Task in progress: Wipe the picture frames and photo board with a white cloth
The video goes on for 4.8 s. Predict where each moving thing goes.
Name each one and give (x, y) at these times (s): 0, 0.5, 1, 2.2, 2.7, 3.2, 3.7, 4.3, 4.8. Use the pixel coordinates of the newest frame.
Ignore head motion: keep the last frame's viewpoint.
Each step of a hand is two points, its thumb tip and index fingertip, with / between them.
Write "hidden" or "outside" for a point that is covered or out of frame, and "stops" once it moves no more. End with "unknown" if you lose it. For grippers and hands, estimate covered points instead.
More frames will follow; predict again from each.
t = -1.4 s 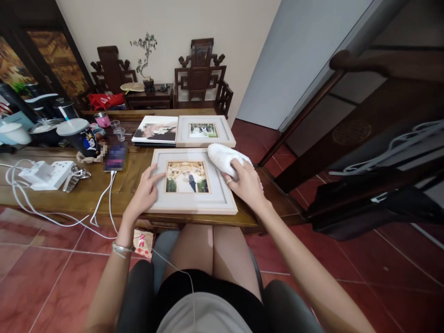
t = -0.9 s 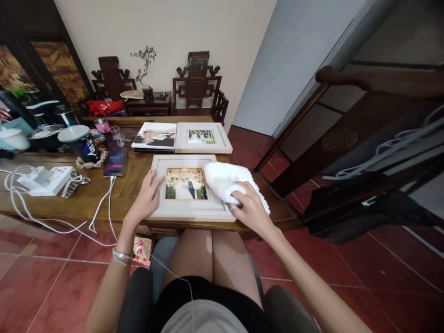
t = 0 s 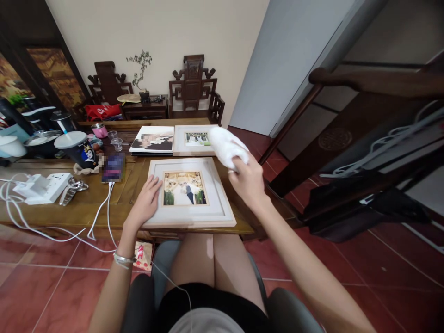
white cloth: (228, 148) (180, 160) (221, 162) (230, 202) (215, 201) (217, 156) (225, 205) (208, 171) (203, 189)
right hand: (233, 169)/(222, 166) (177, 176)/(168, 174) (214, 174)/(204, 170) (227, 226)/(208, 221) (210, 226)/(192, 223) (216, 171)/(201, 168) (230, 232)/(205, 228) (203, 186)/(191, 184) (206, 207)/(185, 202)

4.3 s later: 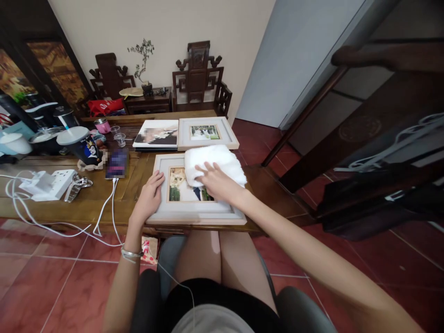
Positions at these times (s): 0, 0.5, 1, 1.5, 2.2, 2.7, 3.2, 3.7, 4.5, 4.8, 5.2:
white cloth: (214, 166) (209, 185) (209, 185) (196, 160) (197, 191) (191, 190) (194, 197) (202, 202) (236, 167) (204, 145) (193, 155)
right hand: (209, 182)/(196, 180) (212, 204)/(191, 199) (213, 206)/(190, 205) (194, 180)/(179, 175) (194, 212)/(176, 207) (181, 216)/(173, 213) (188, 221)/(176, 221) (194, 226)/(188, 233) (233, 180)/(218, 181) (200, 162)/(187, 160) (189, 168)/(182, 170)

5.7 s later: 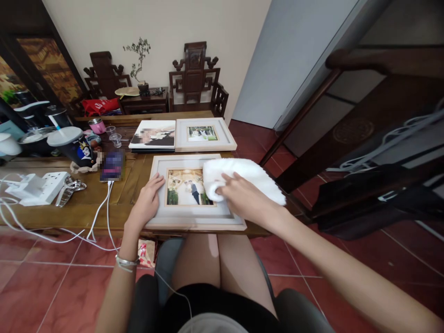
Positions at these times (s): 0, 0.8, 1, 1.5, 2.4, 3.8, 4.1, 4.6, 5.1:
white cloth: (240, 180) (250, 206) (242, 194) (227, 169) (217, 171) (206, 180) (199, 166) (201, 191) (190, 186)
left hand: (156, 192)/(169, 181) (159, 189)/(168, 179) (161, 189)/(167, 178) (153, 193)/(169, 184) (157, 193)/(169, 180) (165, 191)/(168, 180) (164, 190)/(169, 180) (164, 187)/(168, 176) (162, 184)/(164, 171)
right hand: (235, 195)/(221, 198) (249, 228)/(226, 227) (244, 214)/(221, 210) (223, 183)/(212, 182) (212, 188)/(200, 184) (203, 201)/(185, 191) (198, 184)/(180, 180) (200, 216)/(178, 209) (183, 212)/(170, 208)

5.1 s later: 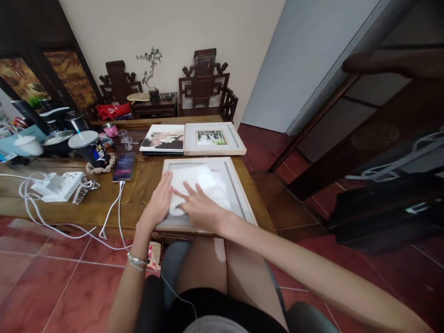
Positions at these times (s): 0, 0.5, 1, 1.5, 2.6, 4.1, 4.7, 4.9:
white cloth: (199, 189) (217, 209) (249, 209) (231, 210) (200, 162) (263, 210) (244, 172) (259, 200)
left hand: (172, 186)/(174, 173) (170, 192)/(178, 181) (168, 193)/(179, 182) (168, 195)/(179, 184) (167, 196)/(181, 187) (171, 192)/(179, 181) stops
right hand: (191, 213)/(179, 210) (206, 235)/(194, 233) (246, 238)/(226, 238) (224, 241)/(205, 235) (194, 176)/(189, 176) (259, 232)/(239, 234) (235, 186)/(224, 184) (250, 221)/(233, 219)

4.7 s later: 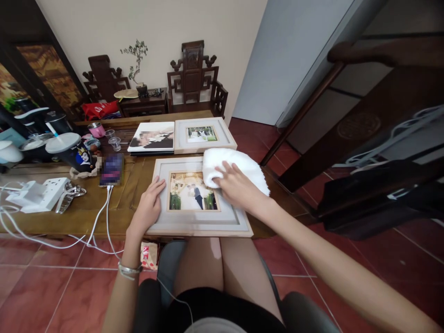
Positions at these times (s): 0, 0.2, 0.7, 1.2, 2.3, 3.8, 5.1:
white cloth: (234, 169) (250, 199) (234, 172) (255, 210) (212, 186) (212, 174) (209, 210)
right hand: (226, 185)/(215, 182) (241, 221)/(225, 219) (230, 187)/(216, 185) (256, 235)/(235, 238) (237, 209)/(203, 206) (209, 194)/(192, 187) (222, 238)/(199, 245)

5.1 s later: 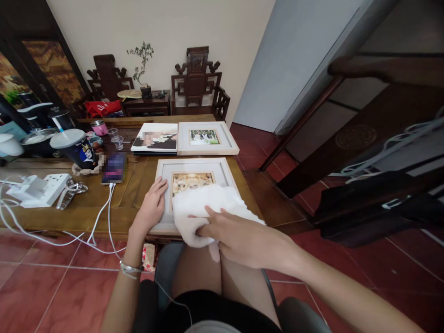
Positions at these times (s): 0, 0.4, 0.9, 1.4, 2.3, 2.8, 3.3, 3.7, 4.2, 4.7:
white cloth: (213, 211) (190, 166) (211, 207) (206, 207) (274, 212) (243, 170) (195, 160) (240, 165) (248, 178) (259, 198)
left hand: (165, 193)/(171, 184) (165, 188)/(165, 171) (167, 191)/(170, 180) (163, 195)/(171, 184) stops
right hand: (226, 239)/(202, 246) (182, 184)/(172, 180) (208, 234)/(196, 235) (207, 233)/(195, 240) (272, 238)/(244, 234) (239, 185)/(222, 180) (188, 174)/(182, 175) (238, 177)/(223, 176) (246, 192)/(227, 190) (258, 220)/(235, 217)

